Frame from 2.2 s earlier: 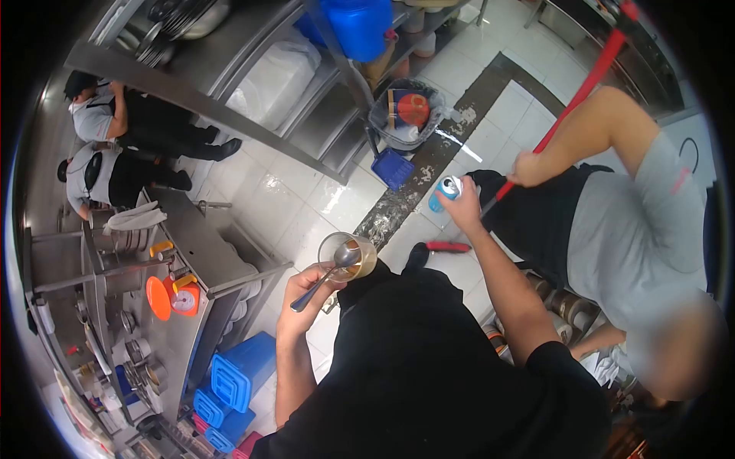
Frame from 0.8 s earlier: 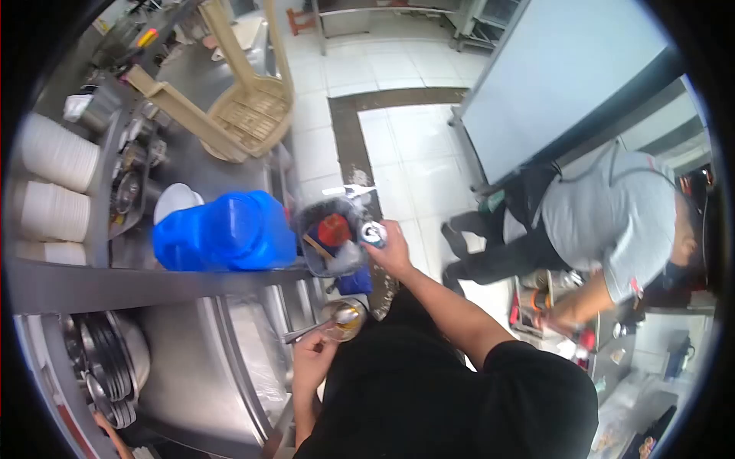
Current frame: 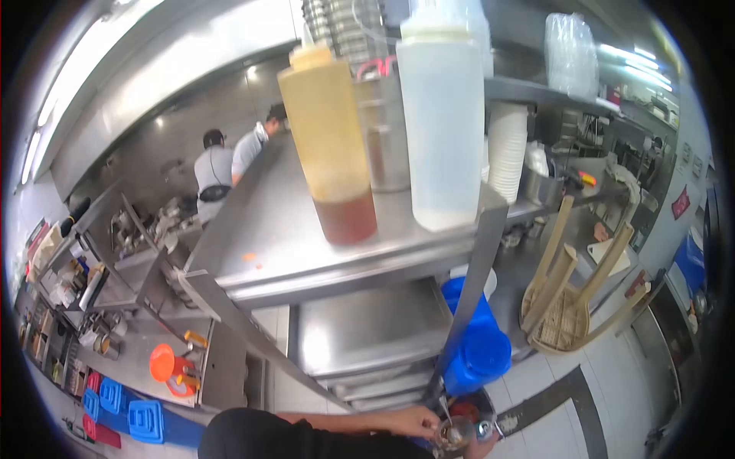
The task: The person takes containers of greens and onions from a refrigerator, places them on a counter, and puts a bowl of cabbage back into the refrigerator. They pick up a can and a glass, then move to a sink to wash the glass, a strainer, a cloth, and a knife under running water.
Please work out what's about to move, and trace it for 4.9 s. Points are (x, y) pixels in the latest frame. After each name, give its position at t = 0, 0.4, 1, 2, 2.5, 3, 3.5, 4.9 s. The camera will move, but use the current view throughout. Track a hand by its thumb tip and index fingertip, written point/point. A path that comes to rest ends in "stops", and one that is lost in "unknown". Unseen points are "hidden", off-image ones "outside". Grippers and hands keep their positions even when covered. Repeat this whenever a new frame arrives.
clear glass with a spoon: (456, 434) (443, 428) (425, 424) (531, 442) (586, 419) (638, 364) (669, 329) (665, 242)
left hand: (435, 437)/(429, 436) (422, 432)/(415, 432) (410, 424)/(416, 422) (519, 448)/(522, 445) (575, 425)/(572, 429) (633, 369)/(631, 370) (667, 332)/(665, 336) (667, 244)/(664, 248)
right hand: (472, 431)/(493, 426) (475, 427)/(489, 426) (486, 429)/(501, 434) (575, 443)/(585, 437) (637, 391)/(640, 379) outside (609, 450)/(605, 454) (671, 291)/(669, 292)

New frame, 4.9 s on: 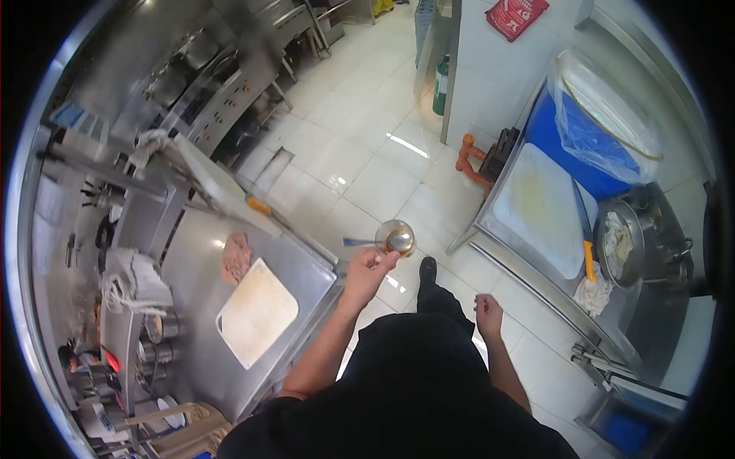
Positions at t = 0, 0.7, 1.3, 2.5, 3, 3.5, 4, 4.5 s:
clear glass with a spoon: (395, 240) (385, 128) (376, 57) (378, 12) outside outside outside outside
clear plastic door curtain: hidden (430, 4) (430, 4) (430, 4) outside outside outside outside
left hand: (395, 255)/(385, 269) (400, 153)/(397, 153) (385, 64)/(384, 67) (374, 10)/(371, 14) outside outside outside outside
right hand: (479, 299)/(477, 298) (381, 122)/(376, 106) (365, 49)/(365, 42) outside outside outside outside outside

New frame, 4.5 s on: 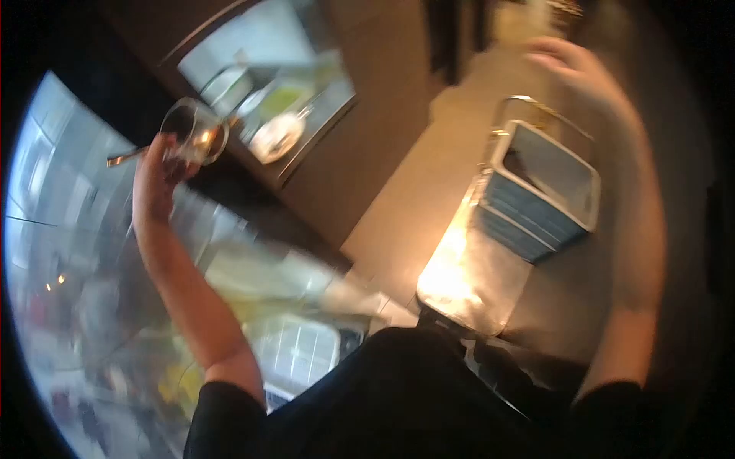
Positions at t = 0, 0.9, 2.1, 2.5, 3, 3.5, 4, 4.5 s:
clear glass with a spoon: (194, 132) (285, 119) (252, 121) hidden hidden hidden hidden hidden
clear plastic door curtain: (126, 275) (162, 266) (162, 266) (162, 266) (162, 266) outside outside (548, 440)
left hand: (164, 136)/(176, 140) (272, 120)/(276, 125) (253, 125)/(253, 129) (263, 115)/(262, 119) (361, 80)/(361, 79) outside outside unknown
right hand: (534, 59)/(524, 53) (447, 191)/(448, 190) (429, 171)/(431, 170) (440, 181)/(446, 186) (439, 341)/(439, 350) (426, 370)/(423, 378) (360, 399)/(358, 407) (314, 386)/(310, 382)

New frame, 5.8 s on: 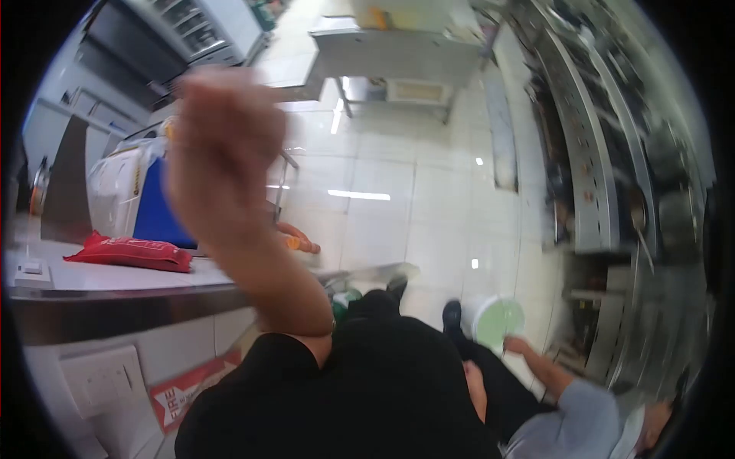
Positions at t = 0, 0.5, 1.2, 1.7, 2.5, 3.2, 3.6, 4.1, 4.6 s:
left hand: (186, 86)/(211, 129) outside (241, 41)/(243, 45) (214, 61)/(213, 64) (209, 92)/(199, 103) (198, 90)/(195, 103) (162, 92)/(160, 101) (152, 95)/(150, 104) (150, 122)/(151, 124)
right hand: (458, 370)/(460, 371) (478, 279)/(475, 282) (412, 121)/(415, 124) (329, 79)/(335, 81) (280, 41)/(282, 42) (197, 71)/(197, 72) (230, 58)/(235, 58) (194, 83)/(198, 84) (136, 116)/(139, 118)

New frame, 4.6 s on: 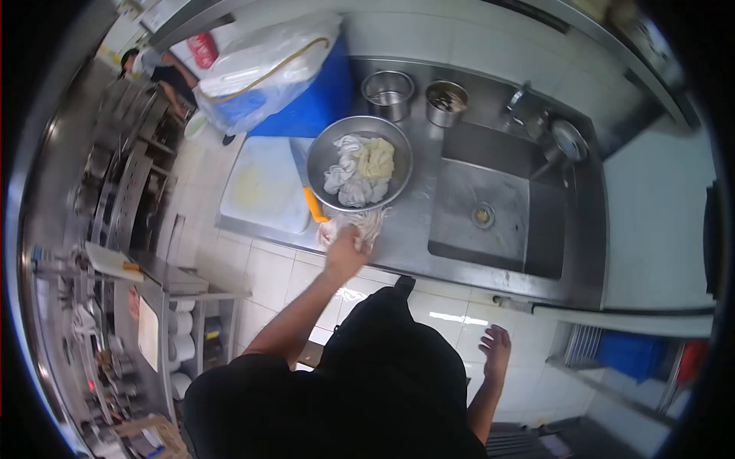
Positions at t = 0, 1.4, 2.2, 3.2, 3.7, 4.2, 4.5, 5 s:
steel bowl of rags: (359, 163) (388, 167) (391, 165) (338, 171) (279, 174) (263, 174) stops
knife with orange handle: (307, 189) (331, 204) (313, 212) (313, 212) (313, 212) (313, 212) (343, 194) (412, 186)
off-white wiping cloth: (354, 227) (354, 227) (354, 227) (354, 227) (354, 227) (354, 227) (347, 223) (334, 218)
left hand: (364, 243)/(355, 233) (331, 224)/(319, 220) (316, 186)/(316, 174) (319, 192)/(318, 181) (328, 210)/(327, 203) (321, 223)/(319, 215) (337, 237)/(329, 215) (333, 222)/(316, 204)
right hand: (496, 329)/(492, 327) (438, 195)/(437, 193) (440, 209)/(441, 199) (388, 202)/(389, 188) (313, 189)/(311, 191) (298, 197)/(307, 194) (342, 219)/(347, 211) (428, 216)/(430, 203)

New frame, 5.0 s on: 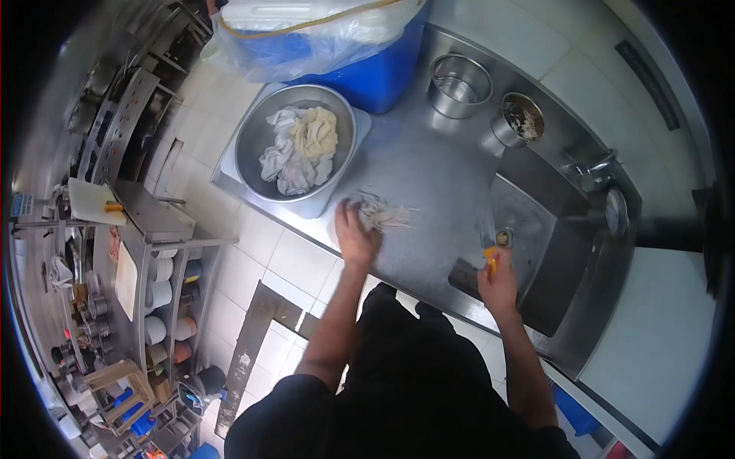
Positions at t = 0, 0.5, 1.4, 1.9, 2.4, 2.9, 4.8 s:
knife with orange handle: (488, 239) (525, 271) (462, 206) (453, 214) (385, 307) (238, 314) hidden
off-white wiping cloth: (371, 218) (437, 162) (375, 216) (380, 213) hidden hidden (381, 214)
left hand: (372, 229)/(358, 204) (449, 165)/(454, 143) (383, 236)/(376, 205) (390, 234)/(375, 203) (337, 346)/(323, 338) (305, 350)/(308, 352) (279, 337)/(279, 336)
right hand: (486, 268)/(494, 255) (516, 318)/(523, 316) (465, 228)/(465, 222) (460, 239)/(460, 237) (408, 308)/(410, 297) (227, 287)/(226, 282) (355, 309)/(355, 304)

